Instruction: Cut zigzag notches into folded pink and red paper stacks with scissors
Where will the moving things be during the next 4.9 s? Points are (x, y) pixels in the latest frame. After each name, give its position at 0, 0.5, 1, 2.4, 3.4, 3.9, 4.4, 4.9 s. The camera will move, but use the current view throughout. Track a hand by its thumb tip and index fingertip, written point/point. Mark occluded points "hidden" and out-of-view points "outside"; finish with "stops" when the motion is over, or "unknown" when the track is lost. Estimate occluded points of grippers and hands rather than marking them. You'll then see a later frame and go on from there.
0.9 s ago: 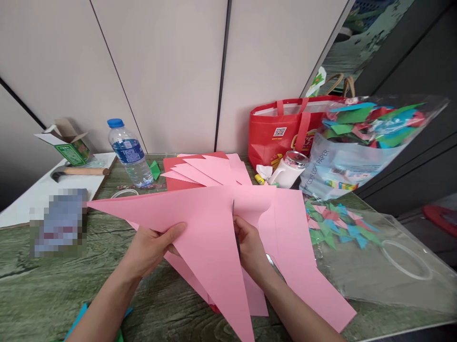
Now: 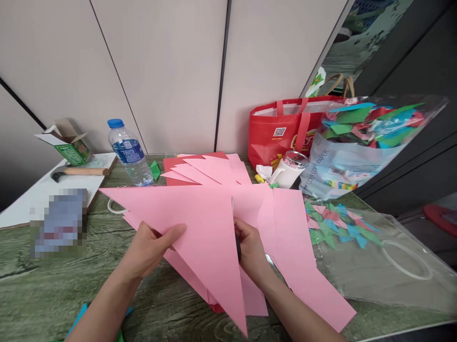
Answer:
black-handled scissors: (236, 236) (237, 236) (239, 235) (241, 226) (255, 169) (249, 202) (279, 204) (251, 214)
folded pink paper triangle: (199, 228) (201, 230) (203, 231) (201, 231) (233, 171) stops
pink paper strip: (251, 207) (253, 207) (254, 207) (250, 209) (250, 209) (227, 219) (262, 230) (286, 227)
folded pink paper sheet: (253, 296) (253, 296) (253, 296) (253, 296) (253, 296) (253, 296) (253, 296) (203, 256)
left hand: (186, 225)/(185, 212) (185, 224)/(186, 220) (186, 224)/(185, 224) (185, 219)/(186, 211) (194, 243)/(193, 209) (175, 216)/(170, 202) stops
right hand: (221, 241)/(219, 231) (221, 239)/(221, 227) (224, 236)/(223, 226) (229, 226)/(229, 225) (248, 175)/(251, 171) (248, 206)/(249, 202) (271, 211)/(271, 204) unknown

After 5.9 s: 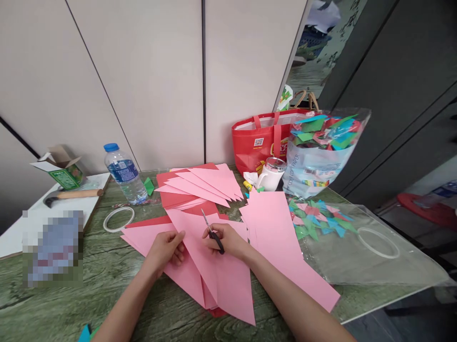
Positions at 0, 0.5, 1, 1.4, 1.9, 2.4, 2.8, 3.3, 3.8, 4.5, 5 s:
black-handled scissors: (213, 236) (232, 214) (231, 216) (242, 208) (228, 225) (201, 229) (181, 233) (209, 226) (215, 234) (208, 273) (200, 257)
folded pink paper sheet: (207, 256) (210, 254) (209, 255) (204, 247) (146, 197) (125, 206) (116, 210) (120, 201) (149, 190) (153, 188) (153, 193)
left hand: (190, 230)/(184, 245) (195, 241)/(195, 244) (200, 251)/(201, 256) (192, 235)/(189, 247) (152, 216)/(156, 227) (146, 223)/(159, 231) (145, 225)/(165, 235) (135, 222)/(143, 225) (182, 226)/(179, 220) (175, 225)/(171, 221) (178, 226)/(175, 224)
right hand: (202, 245)/(205, 240) (219, 219)/(225, 210) (219, 226)/(223, 216) (229, 211)/(233, 204) (214, 224)/(222, 217) (183, 225)/(197, 223) (158, 231)/(178, 221) (192, 221)/(207, 218) (201, 221)/(215, 223) (190, 298)/(194, 276) (186, 271)/(186, 259)

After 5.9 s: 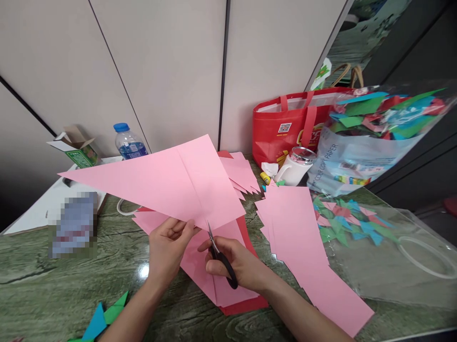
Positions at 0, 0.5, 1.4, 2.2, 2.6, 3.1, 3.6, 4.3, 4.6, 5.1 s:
folded pink paper sheet: (169, 182) (168, 183) (170, 182) (170, 181) (173, 184) (189, 206) stops
left hand: (196, 222)/(196, 219) (197, 221)/(196, 221) (196, 221)/(195, 218) (196, 220)/(194, 218) (195, 219)/(192, 211) (192, 215)/(192, 214) (199, 221)/(196, 226) (196, 221)/(196, 230) (196, 220)/(194, 232) (195, 219)/(192, 218)
right hand: (204, 267)/(200, 252) (204, 276)/(202, 255) (202, 274)/(204, 257) (199, 264)/(206, 261) (199, 262)/(207, 262) (197, 279)/(204, 256) (197, 271)/(205, 253) (197, 275)/(205, 257) (198, 267)/(206, 258) (198, 268)/(207, 261)

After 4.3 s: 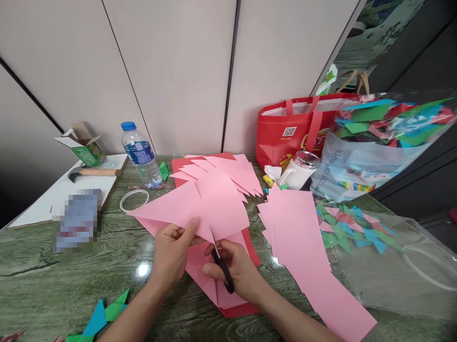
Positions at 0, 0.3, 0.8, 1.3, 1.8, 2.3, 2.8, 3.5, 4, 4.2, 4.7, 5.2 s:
folded pink paper sheet: (191, 207) (192, 207) (194, 205) (181, 200) (183, 202) (186, 203) (186, 204) (187, 205) (169, 189) (171, 189) (188, 195) (196, 203)
left hand: (200, 221)/(199, 230) (200, 220)/(197, 232) (199, 219)/(195, 218) (197, 218)/(188, 203) (199, 222)/(191, 206) (200, 220)/(188, 201) (199, 220)/(189, 206) (200, 220)/(189, 203) (187, 213)/(175, 194) (187, 213)/(181, 196) (194, 218)/(191, 202) (204, 224)/(202, 212)
right hand: (199, 275)/(207, 258) (201, 267)/(208, 258) (200, 268)/(209, 262) (202, 278)/(206, 256) (202, 281)/(206, 262) (201, 281)/(206, 263) (201, 268)/(205, 260) (201, 267)/(206, 261) (216, 288)/(204, 261) (213, 275)/(203, 236) (209, 283)/(200, 244) (204, 285)/(206, 263)

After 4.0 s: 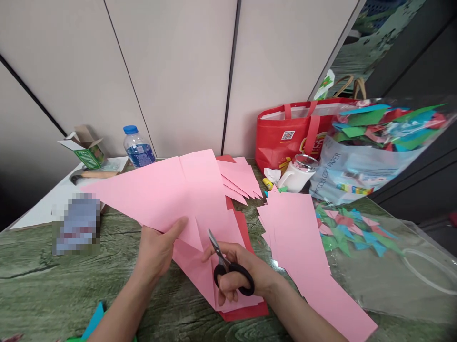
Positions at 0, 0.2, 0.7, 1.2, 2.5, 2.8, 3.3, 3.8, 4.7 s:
black-handled scissors: (224, 264) (223, 258) (219, 258) (220, 261) (225, 257) stops
folded pink paper sheet: (170, 192) (172, 192) (189, 198) (197, 205) (187, 198) (187, 198) (187, 198) (192, 202) (192, 202)
left hand: (188, 216)/(176, 197) (188, 215)/(182, 198) (194, 221)/(192, 205) (205, 226)/(202, 215) (204, 226)/(194, 214) (204, 226)/(194, 213) (202, 226)/(195, 219) (207, 232)/(199, 221) (211, 231)/(205, 234)
right hand: (216, 290)/(205, 264) (213, 278)/(203, 238) (209, 285)/(201, 247) (204, 287)/(206, 265) (207, 272)/(205, 256) (206, 270)/(205, 257) (203, 276)/(204, 259) (205, 271)/(207, 249) (205, 264)/(206, 256)

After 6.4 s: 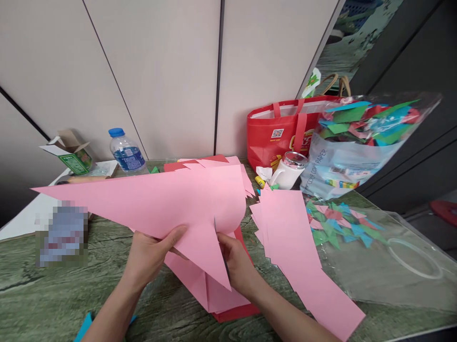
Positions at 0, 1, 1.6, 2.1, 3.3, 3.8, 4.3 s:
folded pink paper sheet: (176, 202) (180, 208) (181, 209) (181, 209) (184, 217) stops
left hand: (184, 228)/(181, 222) (189, 230)/(186, 219) (191, 232)/(188, 220) (191, 232)/(188, 220) (183, 229)/(181, 216) (184, 229)/(181, 211) (184, 227)/(181, 207)
right hand: (199, 264)/(198, 246) (201, 262)/(202, 243) (202, 261)/(203, 240) (204, 255)/(208, 251) (206, 255)/(205, 241) (206, 255)/(206, 242) (210, 254)/(209, 246)

